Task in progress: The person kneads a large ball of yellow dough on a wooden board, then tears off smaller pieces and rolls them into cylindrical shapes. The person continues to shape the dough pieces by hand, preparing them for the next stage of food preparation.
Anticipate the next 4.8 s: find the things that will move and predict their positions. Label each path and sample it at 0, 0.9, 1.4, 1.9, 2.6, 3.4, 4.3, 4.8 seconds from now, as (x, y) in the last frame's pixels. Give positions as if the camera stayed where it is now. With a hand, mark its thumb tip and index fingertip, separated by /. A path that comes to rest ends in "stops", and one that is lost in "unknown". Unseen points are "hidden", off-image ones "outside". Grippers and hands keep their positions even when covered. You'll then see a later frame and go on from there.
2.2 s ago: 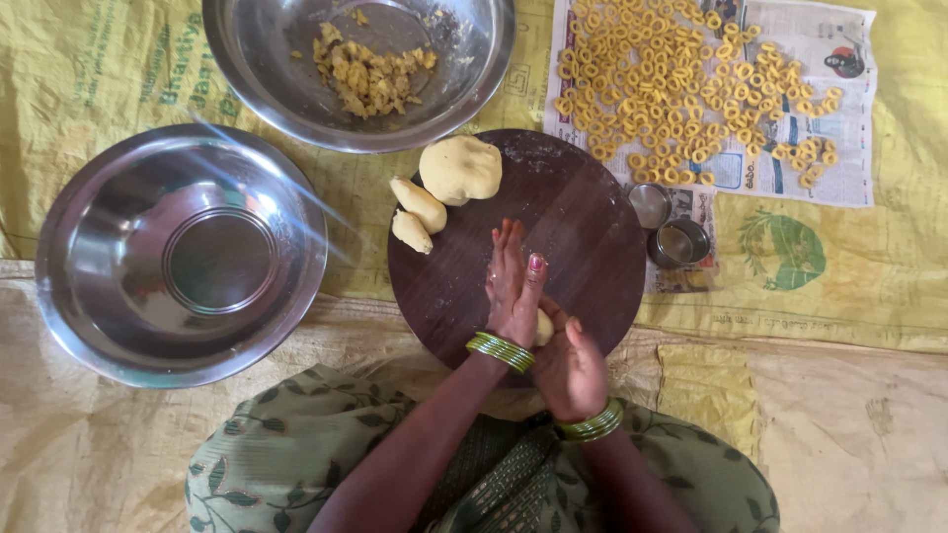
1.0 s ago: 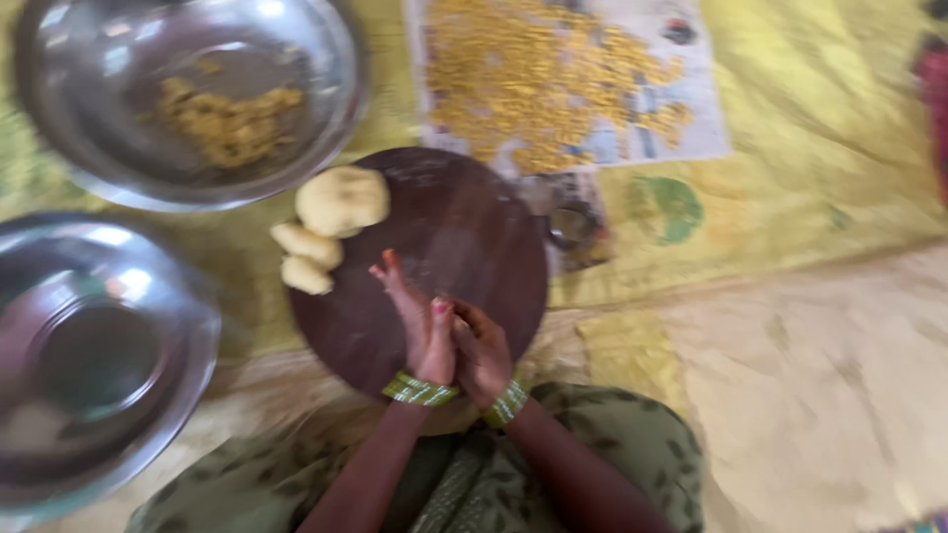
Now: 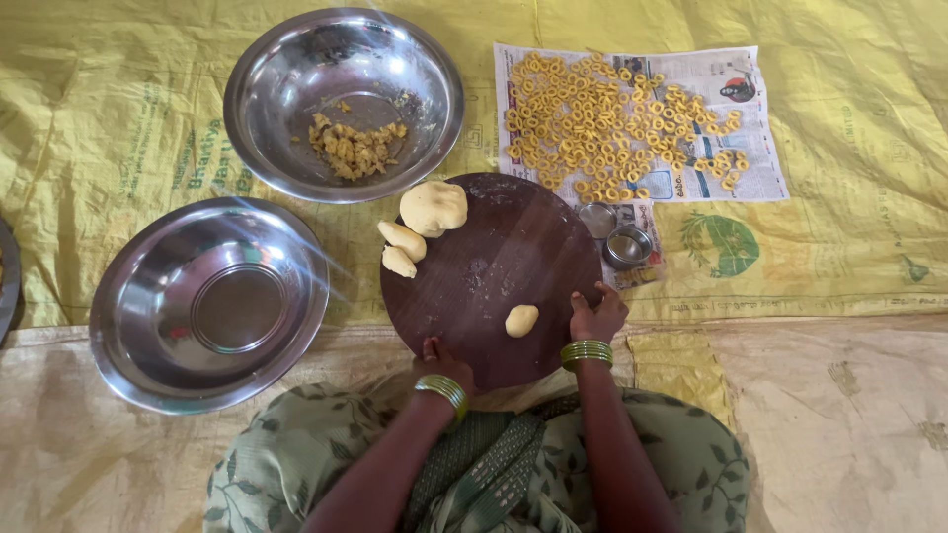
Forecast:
small round steel lid: (597, 221) (584, 211) (581, 214) (572, 212) (572, 218) (578, 215) (567, 211) hidden
left hand: (469, 383)/(452, 364) (487, 387)/(467, 362) (486, 387)/(465, 363) (504, 383)/(473, 367) (516, 392)/(494, 372) (510, 402)/(489, 379) unknown
right hand: (573, 295)/(597, 284) (585, 207)/(585, 198) (598, 209)/(592, 202) (591, 216)/(580, 206) (565, 246)/(565, 227) (594, 215)/(590, 211) (587, 208)/(573, 195) (601, 183)/(596, 167)

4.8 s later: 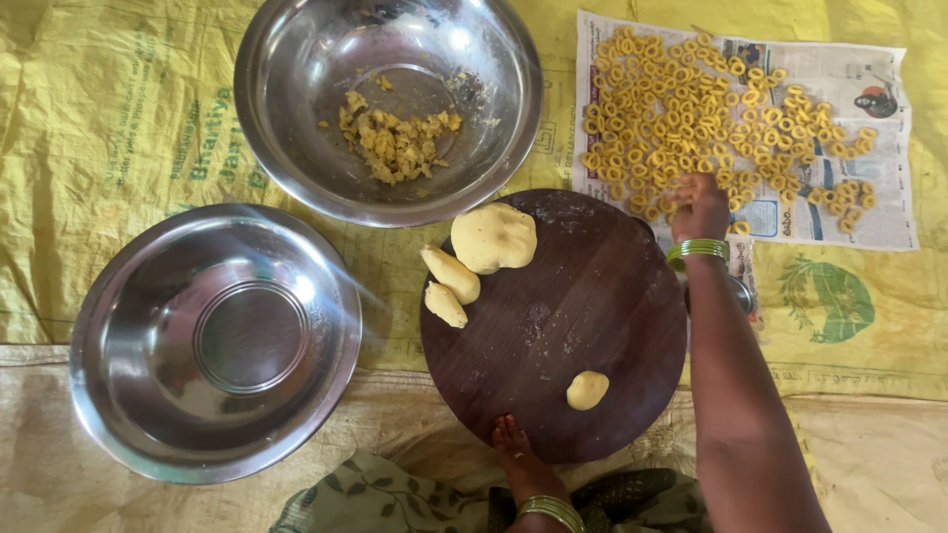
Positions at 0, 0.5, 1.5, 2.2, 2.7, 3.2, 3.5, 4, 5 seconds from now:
small yellow dough piece: (587, 389) (587, 389) (571, 376) (588, 320) (581, 346) (574, 374) hidden hidden (533, 312)
right hand: (685, 201)/(683, 179) (735, 215)/(724, 202) (567, 349)/(601, 315) (580, 278)/(618, 234) (511, 299)/(552, 257) (551, 392)/(588, 328) (524, 362)/(550, 313) (515, 276)/(562, 225) (521, 261)/(563, 214)

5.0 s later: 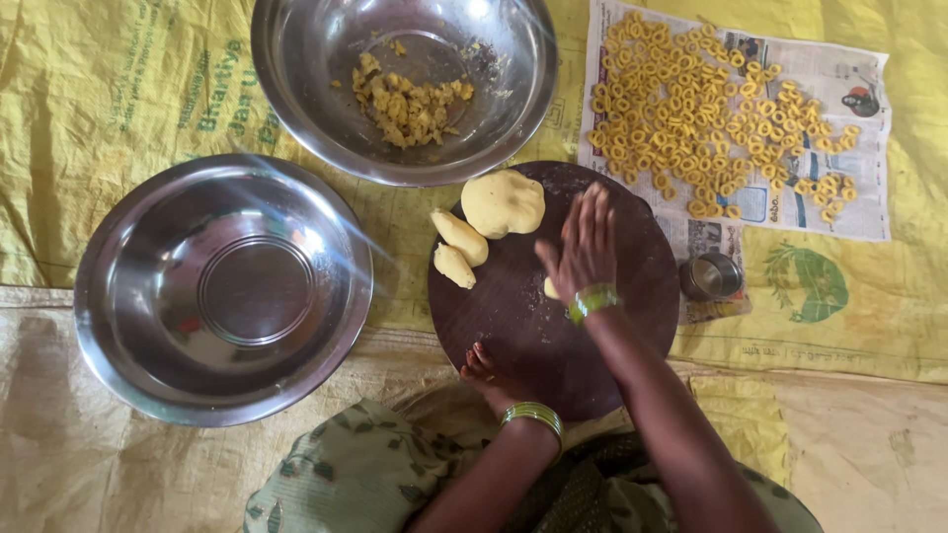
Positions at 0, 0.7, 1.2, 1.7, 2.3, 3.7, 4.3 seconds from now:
small yellow dough piece: (554, 287) (547, 285) (551, 324) (566, 358) (599, 356) (623, 344) (581, 342)
left hand: (525, 380)/(492, 349) (516, 374)/(486, 344) (544, 400)/(512, 367) (535, 347)/(527, 321) (591, 360)/(586, 342) (431, 303)/(424, 302) (449, 295)/(418, 289)
right hand: (540, 239)/(584, 194) (541, 250)/(562, 205) (534, 333)/(557, 272) (576, 372)/(582, 338) (592, 365)/(593, 344) (619, 350)/(626, 336) (584, 343)/(590, 332)

